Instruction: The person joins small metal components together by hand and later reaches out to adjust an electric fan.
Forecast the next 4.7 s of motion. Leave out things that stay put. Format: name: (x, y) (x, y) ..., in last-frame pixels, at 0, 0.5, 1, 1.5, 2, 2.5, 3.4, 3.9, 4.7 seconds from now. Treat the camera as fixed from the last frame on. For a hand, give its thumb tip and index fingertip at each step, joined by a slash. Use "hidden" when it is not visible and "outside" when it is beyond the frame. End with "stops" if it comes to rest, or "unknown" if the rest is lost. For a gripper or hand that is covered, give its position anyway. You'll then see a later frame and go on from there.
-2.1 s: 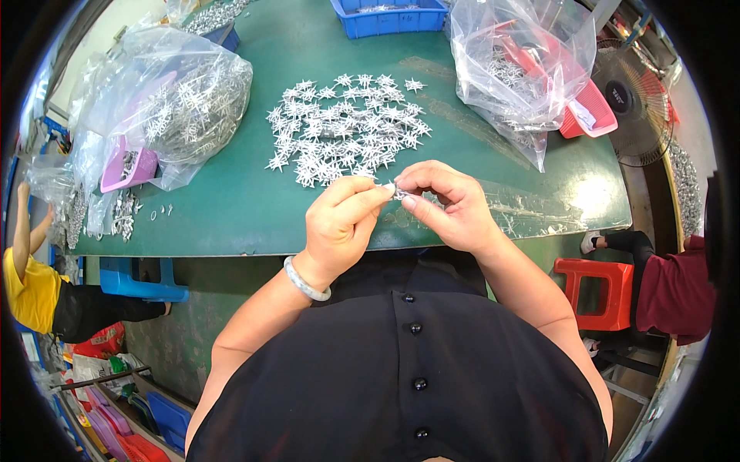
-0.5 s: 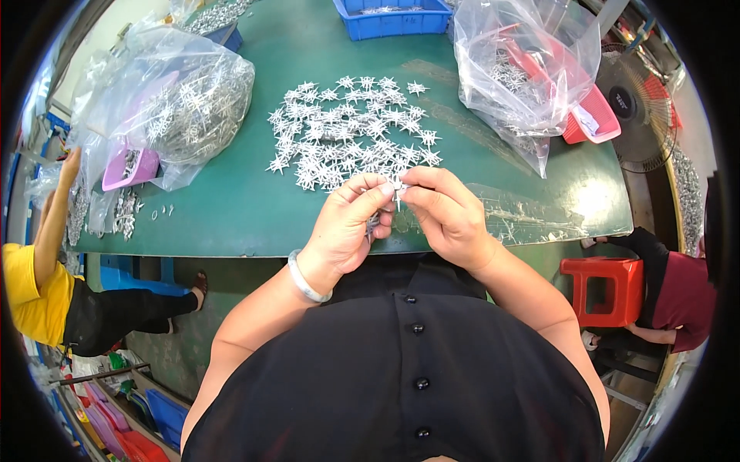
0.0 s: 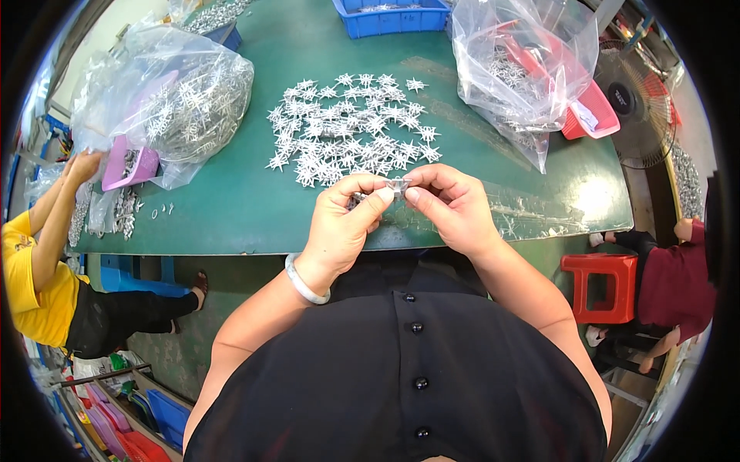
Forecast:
bunch of silver spiked metal pieces: (357, 201) (355, 215) (352, 229) (358, 234) (359, 216) (354, 206) stops
silver spiked metal piece: (398, 187) (428, 149) hidden hidden hidden hidden hidden hidden hidden
silver spiked metal piece: (430, 154) (430, 154) (430, 154) (433, 157) (401, 188) (400, 185) (399, 190) (397, 188) (391, 192)
left hand: (386, 195)/(387, 187) (375, 188)/(382, 189) (358, 208)/(369, 180) (377, 198)/(382, 191) (386, 196)/(386, 194) (386, 195)/(385, 191) (387, 200)/(386, 188) (388, 198)/(390, 186) (386, 203)/(388, 191)
right hand: (412, 193)/(407, 182) (440, 146)/(436, 139) (443, 141)/(451, 127) (445, 157)/(445, 154) (419, 185)/(410, 176) (417, 188)/(409, 182) (416, 191)/(408, 186) (419, 194)/(411, 182) (413, 197)/(406, 188)

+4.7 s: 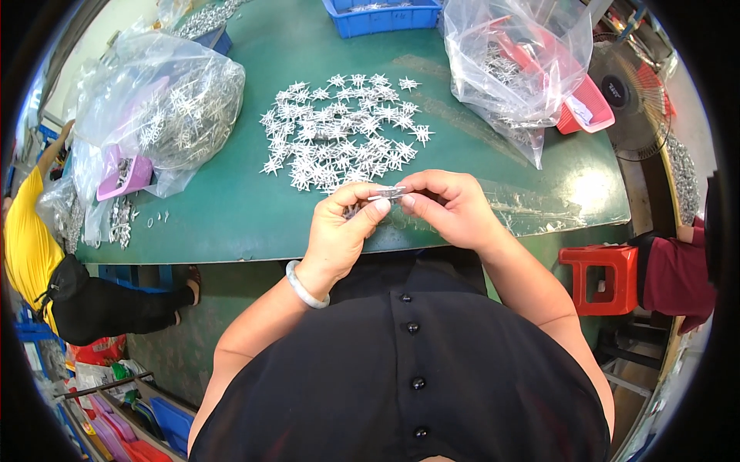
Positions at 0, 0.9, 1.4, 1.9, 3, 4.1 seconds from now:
bunch of silver spiked metal pieces: (351, 211) (360, 228) (350, 228) (339, 230) (341, 197) (340, 201)
silver spiked metal piece: (390, 194) (369, 203) hidden hidden hidden hidden
silver spiked metal piece: hidden hidden hidden (400, 113) (375, 175) (369, 183)
left hand: (384, 205)/(385, 193) (370, 201)/(379, 186) (359, 202)/(364, 190) (350, 207)/(356, 190) (371, 184)/(368, 180) (372, 193)/(373, 180)
right hand: (411, 198)/(404, 189) (435, 145)/(443, 134) (504, 42)/(504, 17) (396, 126)/(399, 109) (393, 178)/(383, 174) (394, 184)/(386, 174)

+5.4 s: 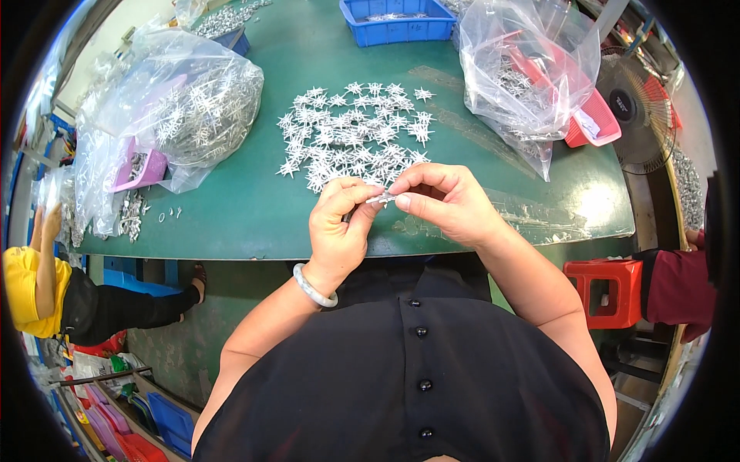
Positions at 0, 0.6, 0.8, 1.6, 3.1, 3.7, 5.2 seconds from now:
bunch of silver spiked metal pieces: (348, 216) (352, 212) (353, 209) (352, 204) (350, 207) (353, 216) (346, 244)
left hand: (377, 203)/(380, 192) (383, 203)/(383, 195) (381, 200)/(381, 195) (377, 192)/(384, 176) (375, 196)/(379, 187) (382, 212)/(379, 204) (353, 207)/(359, 195)
right hand: (402, 201)/(394, 194) (403, 192)/(397, 191) (403, 192)/(396, 189) (388, 209)/(392, 204) (396, 210)/(399, 209) (408, 203)/(405, 195) (420, 180)/(420, 175)

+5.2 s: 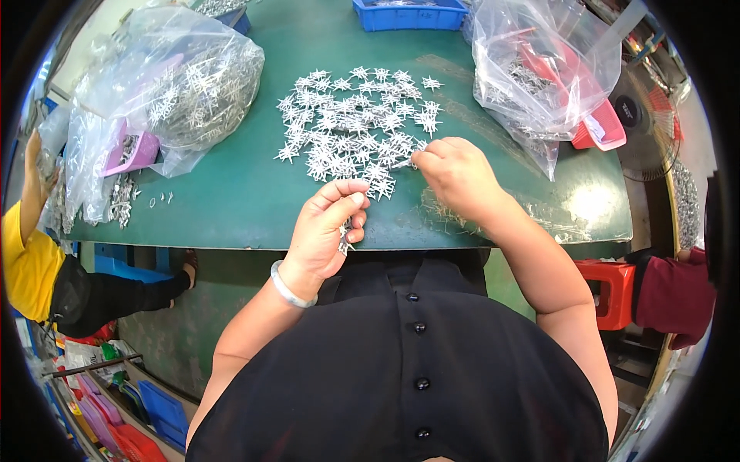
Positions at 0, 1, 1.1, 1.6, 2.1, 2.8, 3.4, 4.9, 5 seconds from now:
bunch of silver spiked metal pieces: (346, 236) (358, 209) (358, 209) (357, 208) (368, 234) (366, 226) (370, 202) hidden hidden
silver spiked metal piece: (407, 162) (400, 195) (400, 195) (397, 197) (385, 207) hidden hidden hidden hidden
silver spiked metal piece: hidden hidden hidden hidden hidden (431, 146) (400, 193) (409, 182) (409, 183)
left hand: (355, 197)/(362, 185) (392, 205)/(394, 196) (391, 204)/(393, 196) (389, 203)/(393, 184) (380, 201)/(384, 204) (378, 201)/(378, 191) (403, 203)/(402, 194) unknown
right hand: (425, 172)/(425, 167) (421, 199)/(416, 193) (422, 200)/(418, 191) (423, 207)/(418, 197) (425, 169)/(425, 167) (447, 147)/(444, 141) (426, 197)/(420, 188) (428, 173)/(421, 180) (428, 172)/(422, 180)

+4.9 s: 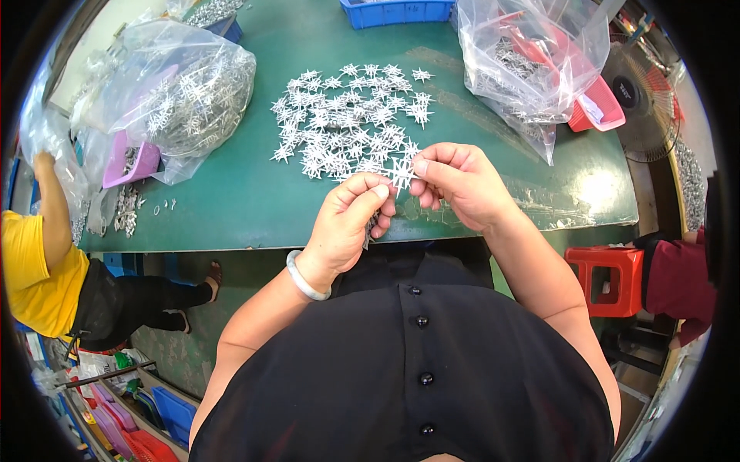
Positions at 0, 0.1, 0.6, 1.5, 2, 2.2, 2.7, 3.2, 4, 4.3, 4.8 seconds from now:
bunch of silver spiked metal pieces: hidden hidden (375, 239) (371, 230) (375, 224) (370, 228) (361, 224) (368, 220) (357, 197) (358, 203) (360, 203)
silver spiked metal piece: (401, 173) (401, 174) (406, 194) (398, 177) (388, 203) hidden hidden hidden hidden hidden hidden
silver spiked metal piece: hidden hidden hidden hidden hidden hidden (401, 134) (393, 150) (395, 170) stops
right hand: (419, 163)/(413, 170) (419, 162)/(415, 170) (416, 179)/(400, 173) (419, 171)/(407, 176) (405, 191)/(401, 201) (414, 149)/(414, 146) (398, 142)/(403, 125) (404, 164)/(406, 144) (409, 174)/(407, 161) stops

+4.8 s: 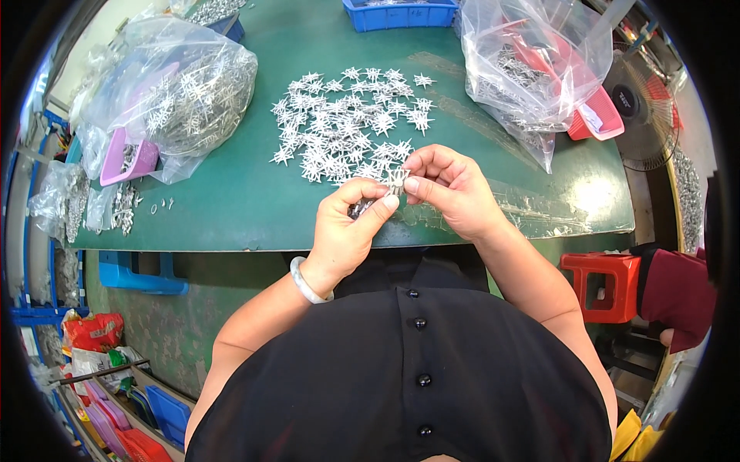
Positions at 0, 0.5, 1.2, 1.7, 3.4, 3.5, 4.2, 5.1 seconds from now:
bunch of silver spiked metal pieces: (360, 209) (360, 215) (359, 222) (358, 201) (258, 117) (257, 119) (260, 122) (258, 130)
silver spiked metal piece: (397, 181) (396, 188) (397, 191) (402, 171) (277, 59) (276, 64) (284, 89) (284, 95)
left hand: (392, 203)/(388, 199) (392, 206)/(385, 202) (389, 209)/(385, 202) (388, 189)/(385, 183) (267, 104)/(271, 97) (266, 101)/(270, 94) (275, 100)/(279, 100) (281, 109)/(279, 103)
right hand: (410, 182)/(406, 167) (412, 187)/(409, 176) (410, 189)/(406, 180) (421, 170)/(419, 164) (279, 67)/(279, 67) (279, 71)/(279, 71) (292, 92)/(291, 97) (293, 94)/(287, 100)

